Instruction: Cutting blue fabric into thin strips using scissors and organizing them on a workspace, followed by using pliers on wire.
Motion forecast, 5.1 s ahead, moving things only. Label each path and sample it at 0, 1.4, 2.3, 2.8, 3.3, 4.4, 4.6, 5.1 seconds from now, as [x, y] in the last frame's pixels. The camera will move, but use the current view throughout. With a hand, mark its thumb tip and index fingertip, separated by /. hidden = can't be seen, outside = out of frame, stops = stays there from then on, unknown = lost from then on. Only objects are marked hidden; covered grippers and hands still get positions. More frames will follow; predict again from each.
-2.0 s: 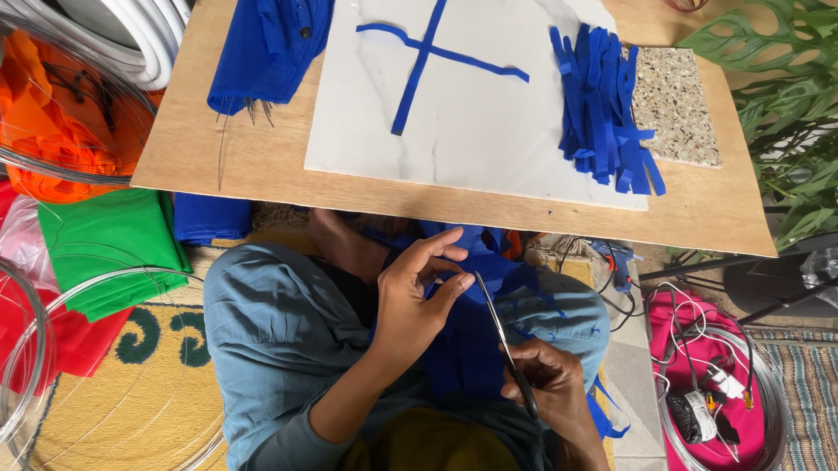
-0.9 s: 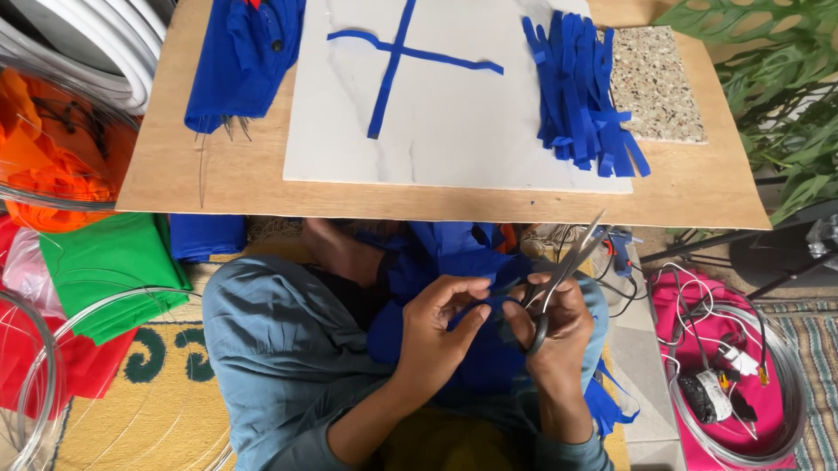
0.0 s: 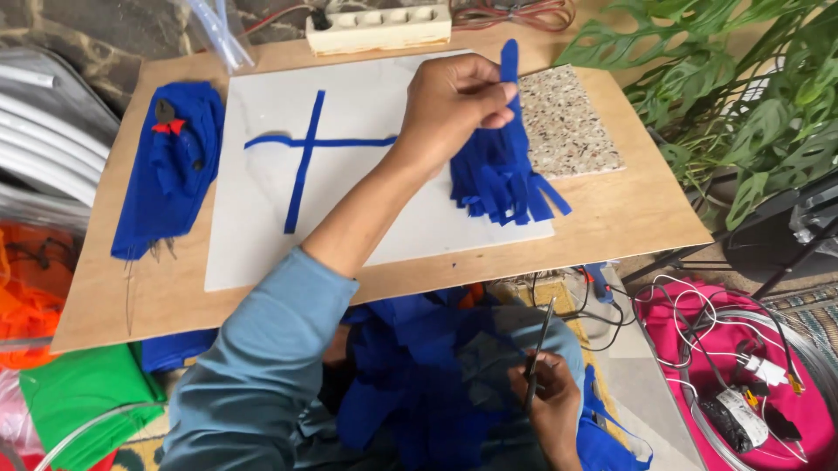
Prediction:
black-handled scissors: [537, 358] [529, 362] [521, 370] [461, 431] [451, 418] [451, 420] [449, 419] [449, 426]
thin blue fabric strip: [305, 160] [312, 151] [409, 226] [437, 387] [439, 378] [430, 372] [427, 371] [408, 355]
left hand: [510, 95]/[509, 95] [315, 98]/[302, 95] [407, 256]/[398, 225] [425, 393]/[431, 394] [420, 392]/[425, 392] [400, 387]/[407, 388] [396, 384]/[402, 386] [381, 382]/[377, 364]
right hand: [512, 378]/[529, 354] [510, 381]/[528, 361] [493, 416]/[507, 362] outside/[448, 421] [432, 468]/[444, 418] [436, 468]/[445, 421] outside/[443, 424] outside/[442, 430]

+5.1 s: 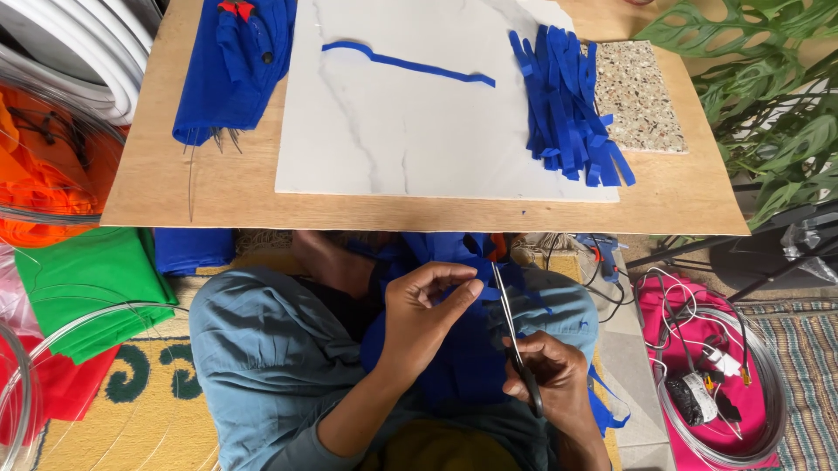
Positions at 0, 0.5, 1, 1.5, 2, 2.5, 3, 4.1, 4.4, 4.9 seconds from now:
black-handled scissors: [515, 345] [510, 352] [507, 355] [546, 349] [551, 354] [543, 341] [533, 337] [533, 337] [541, 341] [521, 369]
thin blue fabric strip: [481, 279] [469, 278] [468, 279] [475, 262] [591, 199] [611, 57] [543, 109] stops
thin blue fabric strip: [410, 65] [410, 65] [410, 65] [410, 65] [410, 65] [410, 65] [410, 65] [411, 67] [491, 109] [500, 328]
left hand: [478, 291]/[475, 274] [474, 285]/[463, 254] [473, 283]/[463, 252] [472, 272]/[468, 251] [638, 155]/[637, 154] outside [539, 9]/[529, 0] [476, 72]/[481, 74] [505, 91]/[509, 72] [499, 317]/[502, 318]
right hand: [501, 386]/[506, 349] [500, 394]/[503, 356] [498, 400]/[502, 359] [529, 383]/[537, 355] [537, 376]/[541, 355] [534, 362]/[537, 346] [524, 362]/[529, 345] [523, 357]/[529, 341] [524, 370]/[535, 336] [507, 413]/[508, 360]

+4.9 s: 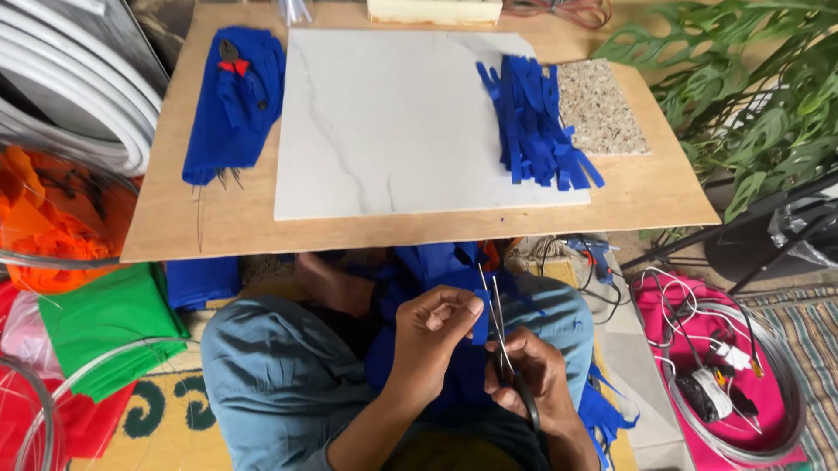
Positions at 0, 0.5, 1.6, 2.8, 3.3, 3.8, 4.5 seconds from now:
black-handled scissors: [504, 356] [501, 348] [496, 353] [493, 357] [491, 362] [489, 367] [591, 363]
thin blue fabric strip: [481, 319] [484, 322] [465, 307] [448, 299] [436, 297] [430, 303] [411, 290]
left hand: [477, 309]/[481, 310] [482, 314]/[484, 313] [460, 306]/[461, 307] [448, 308]/[444, 291] [437, 310]/[431, 286] [429, 309]/[422, 276] [402, 295]/[401, 298]
right hand: [494, 395]/[494, 350] [488, 388]/[496, 355] [483, 395]/[485, 355] [482, 401]/[484, 361] [484, 406]/[483, 367] [483, 411]/[483, 374] [605, 391]/[589, 349]

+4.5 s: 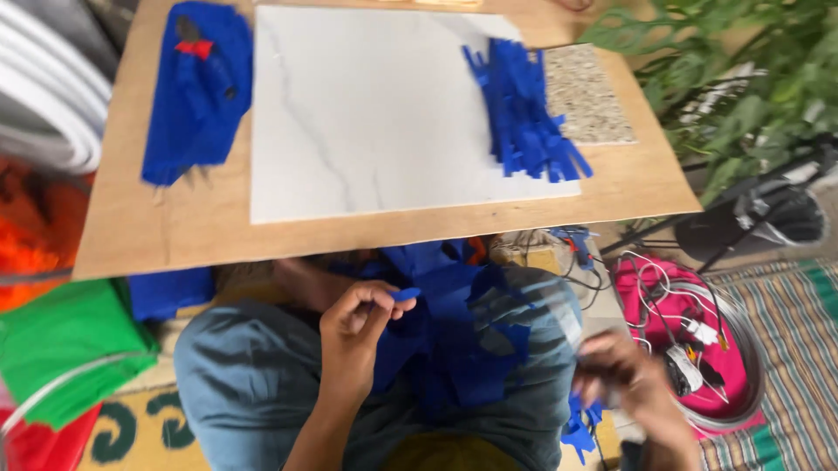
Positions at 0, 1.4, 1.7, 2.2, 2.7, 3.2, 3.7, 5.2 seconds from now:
black-handled scissors: [585, 356] [659, 147] [658, 153] [646, 146] stops
thin blue fabric strip: [405, 296] [486, 83] [477, 100] [479, 66] stops
blue and red pliers: [196, 62] [196, 62] [196, 62] [196, 62] [211, 34] [245, 26] [381, 96] [387, 95]
stack of blue fabric pieces: [196, 98] [196, 98] [196, 98] [196, 98] [223, 73] [214, 74] [211, 69] [166, 74]
single thin wire: [167, 216] [167, 216] [167, 216] [167, 216] [167, 216] [167, 216] [167, 216] [209, 156]
left hand: [397, 302]/[396, 306] [524, 23]/[521, 9] [513, 41]/[510, 8] [154, 81]/[158, 57] [179, 100]/[178, 82] [146, 99]/[151, 69] [171, 157]/[146, 77] [133, 124]/[138, 132]
right hand: [600, 383]/[584, 343] [664, 171]/[666, 169] [661, 178]/[665, 178] [537, 149]/[541, 121] [183, 62]/[204, 46] [193, 6]/[225, 22] [366, 109]/[384, 106] [211, 160]/[231, 162]

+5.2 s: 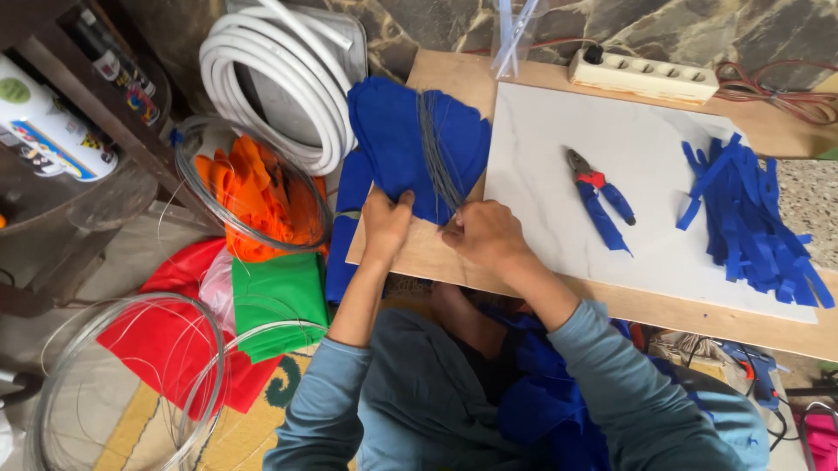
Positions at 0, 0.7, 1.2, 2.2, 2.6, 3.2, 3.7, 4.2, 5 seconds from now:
bunch of blue fabric strips: [749, 225] [749, 225] [749, 225] [749, 225] [739, 209] [728, 226] [791, 198] [536, 71] [444, 154]
stack of blue fabric pieces: [416, 148] [413, 155] [408, 164] [414, 167] [414, 166] [414, 167] [410, 169] [417, 164] [401, 157]
bundle of thin wires: [436, 154] [436, 154] [416, 141] [430, 179] stops
single thin wire: [449, 225] [466, 173] hidden hidden hidden hidden hidden hidden hidden
left hand: [409, 192]/[404, 195] [381, 176]/[367, 165] [392, 156]/[369, 165] [407, 190]/[394, 175] [400, 195]/[395, 182] [399, 197]/[398, 181] [395, 197]/[392, 179] [390, 187]/[382, 176] [394, 177]/[380, 154]
right hand: [451, 229]/[462, 233] [473, 187]/[488, 199] [427, 182]/[441, 163] [785, 171]/[837, 173] [691, 196]/[784, 169] [728, 231]/[752, 225] [787, 177]/[780, 176] [519, 43]/[513, 43] [433, 125]/[467, 122]

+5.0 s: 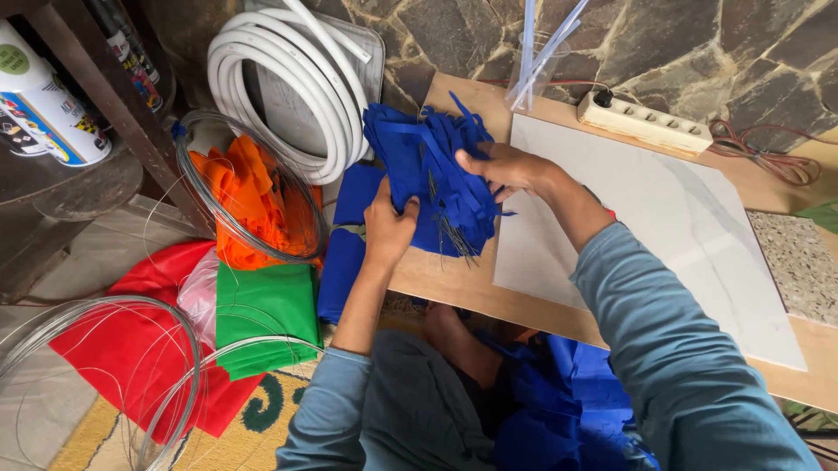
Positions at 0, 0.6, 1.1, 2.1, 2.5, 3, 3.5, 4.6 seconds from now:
bunch of blue fabric strips: [454, 177] [458, 186] [448, 195] [451, 201] [459, 195] [464, 181] hidden [465, 198]
stack of blue fabric pieces: [414, 177] [416, 177] [410, 170] [411, 172] [413, 171] [442, 177] [461, 178] [456, 175]
left hand: [411, 197]/[398, 172] [415, 202]/[403, 172] [416, 201]/[401, 168] [421, 197]/[405, 177] [416, 195]/[408, 178] [437, 173]/[439, 162] [471, 192]/[472, 179] [441, 176]/[443, 158]
right hand: [456, 150]/[484, 149] [472, 142]/[491, 144] [429, 135]/[469, 95] [430, 173]/[470, 124] [441, 160]/[484, 126] [443, 219]/[450, 190] [473, 226]/[467, 225] [531, 90]/[512, 68]

